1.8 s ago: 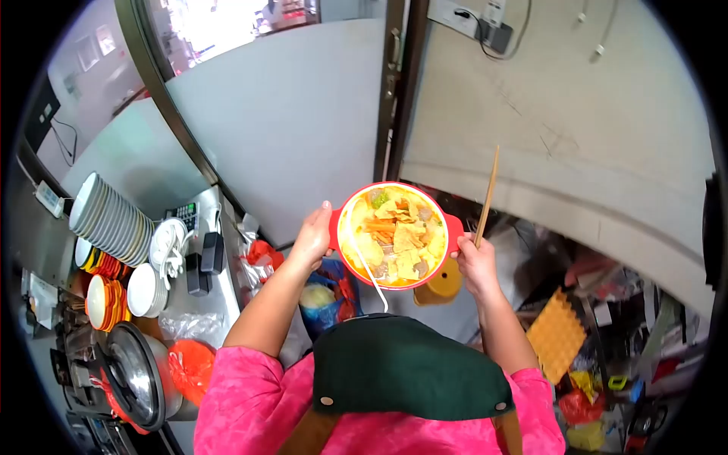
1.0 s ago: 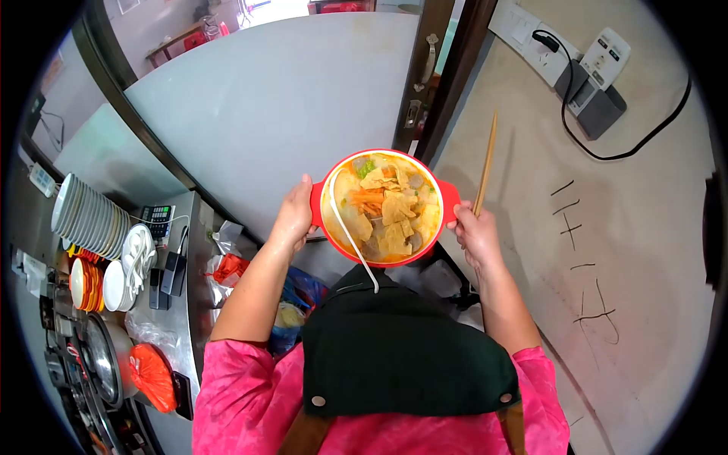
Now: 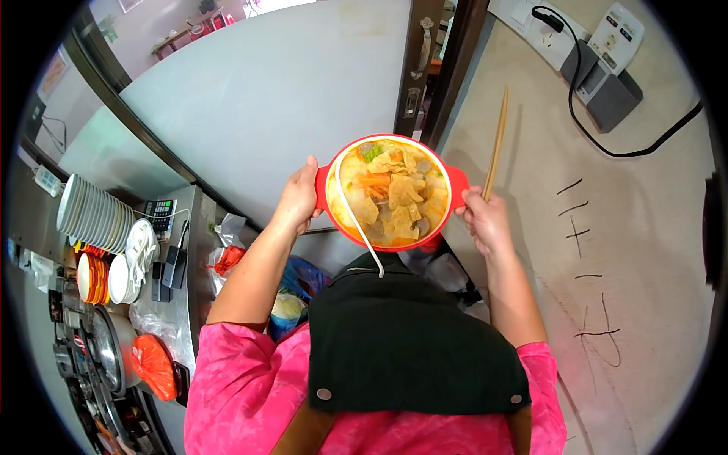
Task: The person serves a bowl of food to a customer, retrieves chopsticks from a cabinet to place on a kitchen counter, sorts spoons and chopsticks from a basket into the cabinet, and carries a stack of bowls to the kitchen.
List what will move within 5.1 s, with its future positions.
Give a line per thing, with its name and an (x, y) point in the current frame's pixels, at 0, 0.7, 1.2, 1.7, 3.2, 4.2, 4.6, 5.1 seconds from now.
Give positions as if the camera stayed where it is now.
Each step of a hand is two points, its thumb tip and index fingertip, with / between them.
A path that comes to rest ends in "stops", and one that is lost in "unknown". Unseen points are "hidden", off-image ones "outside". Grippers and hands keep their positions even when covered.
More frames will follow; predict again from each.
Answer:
red two-handled bowl of soup with ladle: (387, 193) (388, 190) (391, 184) (380, 163) (285, 15) outside outside outside
pair of wooden chopsticks: (496, 146) (498, 141) (496, 142) (473, 116) outside outside outside outside
frosted glass sliding door: (279, 102) (279, 102) (235, 120) (212, 118) hidden hidden hidden hidden
left hand: (311, 157)/(330, 179) (307, 160)/(328, 181) (314, 154)/(332, 171) (312, 140)/(324, 164) (258, 17)/(264, 21) outside outside outside
right hand: (466, 190)/(463, 194) (466, 184)/(462, 189) (467, 177)/(463, 180) (453, 153)/(450, 154) (310, 6)/(310, 8) outside outside outside

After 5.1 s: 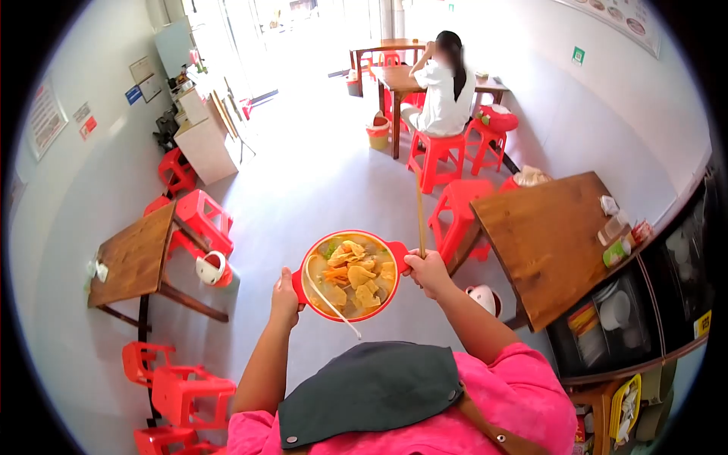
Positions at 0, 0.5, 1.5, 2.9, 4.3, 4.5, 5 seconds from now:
red two-handled bowl of soup with ladle: (349, 276) (342, 128) (386, 91) (421, 126) (420, 128) (420, 128) hidden
pair of wooden chopsticks: (421, 223) (392, 105) (410, 84) (432, 121) (428, 126) hidden hidden
left hand: (284, 267)/(301, 280) (307, 122)/(314, 133) (369, 86)/(372, 91) (409, 124)/(411, 128) (395, 155)/(393, 158) (405, 161)/(402, 162) (452, 203)/(452, 204)
right hand: (407, 257)/(404, 260) (381, 128)/(381, 131) (406, 92)/(405, 95) (435, 124)/(435, 129) (407, 177)/(410, 179) (385, 198)/(388, 203) (426, 245)/(425, 249)

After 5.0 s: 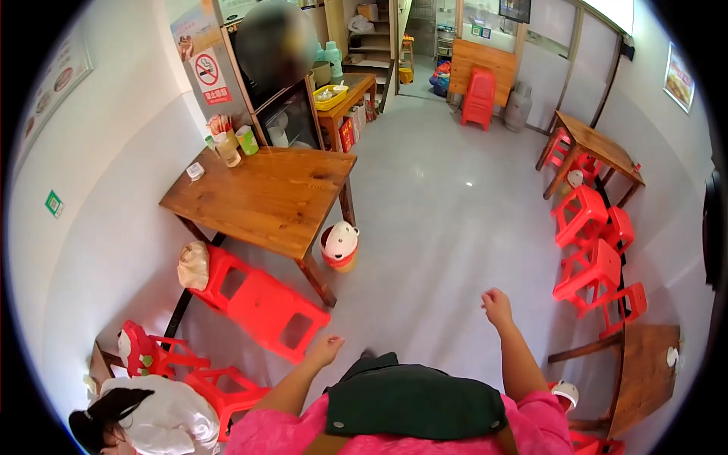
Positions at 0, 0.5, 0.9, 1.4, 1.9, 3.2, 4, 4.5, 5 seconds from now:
upper glass cabinet door with yellow sticker: (267, 57) (267, 57) (267, 57) (267, 57) (257, 64) (248, 75) stops
white plastic ladle: (340, 88) (340, 88) (340, 88) (340, 88) (340, 88) (332, 75) (343, 88) (340, 63) hidden
left hand: (340, 341)/(337, 342) (390, 171)/(393, 169) (398, 132)/(398, 135) (323, 84)/(319, 83) (303, 64)/(294, 67) (340, 91)/(342, 100) (364, 84)/(364, 91) (334, 85)/(335, 90) (286, 80)/(285, 80)
right hand: (482, 296)/(483, 295) (479, 257)/(479, 261) (476, 156)/(468, 163) (415, 122)/(417, 124) (373, 101)/(375, 103) (335, 76)/(334, 78) (348, 90)/(351, 90) (337, 70)/(338, 72) (268, 46)/(264, 47)

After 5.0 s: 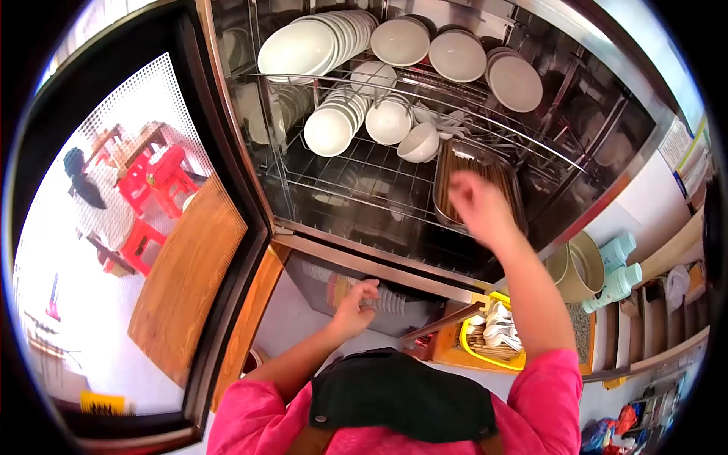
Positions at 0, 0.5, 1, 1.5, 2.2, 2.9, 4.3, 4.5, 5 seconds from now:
small white bowl: (419, 143) (422, 142) (406, 139) (358, 178) (341, 187) (348, 189) (389, 114) (386, 127) (385, 130)
left hand: (377, 299)/(375, 296) (330, 305)/(333, 305) (336, 289)/(339, 287) (335, 189)/(332, 152) (340, 233)/(310, 162) (357, 237)/(320, 163) (301, 207)/(311, 195) (285, 219)/(297, 208) (285, 240)/(291, 232)
right hand: (455, 195)/(457, 183) (441, 128)/(447, 125) (432, 131)/(433, 123) (385, 156)/(380, 144) (355, 189)/(355, 173) (354, 189)/(351, 176) (412, 118)/(412, 118) (409, 131)/(413, 123) (397, 134)/(400, 131)

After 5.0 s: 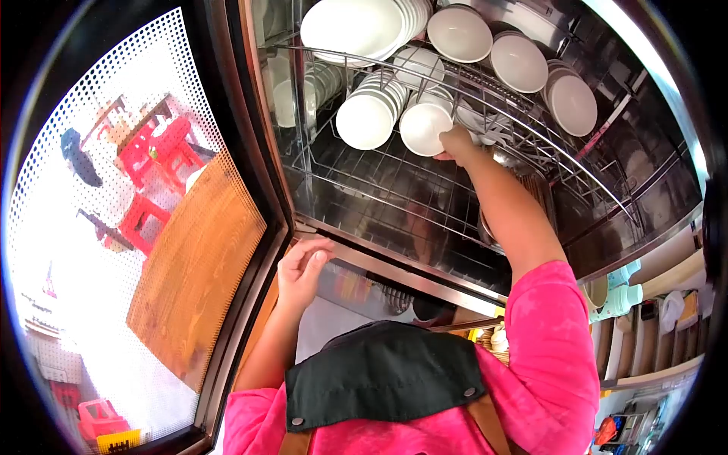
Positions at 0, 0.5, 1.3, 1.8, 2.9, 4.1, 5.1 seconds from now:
lower glass cabinet door: (375, 290) (375, 290) (375, 290) (375, 290) (375, 290) (334, 345) (310, 356)
small white bowl: (427, 129) (432, 118) stops
bundle of wooden chopsticks: (520, 211) (520, 211) (520, 211) (520, 211) (500, 201) (321, 445) outside
left hand: (323, 253)/(329, 243) (338, 261)/(342, 253) (532, 222)/(527, 213) (520, 216)/(498, 197) (496, 182)/(511, 159) outside/(326, 442) outside
right hand: (439, 134)/(441, 131) (445, 114)/(448, 121) (507, 374)/(509, 378) (523, 377)/(526, 379) (509, 364)/(510, 361) (376, 282)/(374, 254) (473, 228)/(489, 226)

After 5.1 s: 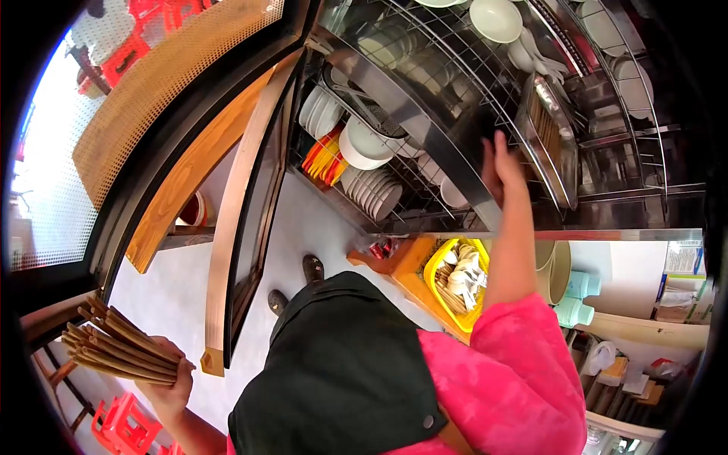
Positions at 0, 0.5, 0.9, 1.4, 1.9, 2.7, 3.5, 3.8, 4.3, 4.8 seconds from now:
bundle of wooden chopsticks: (127, 347) (136, 349) (135, 364) (161, 356) (455, 400) (535, 416) (545, 434) (548, 429) (539, 451) outside
left hand: (182, 360)/(165, 347) (183, 372)/(165, 361) (185, 387)/(154, 369) (222, 401)/(200, 386) (427, 428)/(453, 409) (523, 421)/(530, 415) (540, 434)/(540, 433) (544, 428)/(544, 427) (537, 449)/(537, 449) outside
right hand: (491, 133)/(502, 147) (358, 320)/(345, 315) (474, 125)/(473, 141) (394, 179)/(406, 155) (385, 420)/(380, 419) (459, 446)/(455, 441) (490, 442)/(487, 441) (497, 439)/(495, 438) (504, 447)/(503, 446) outside

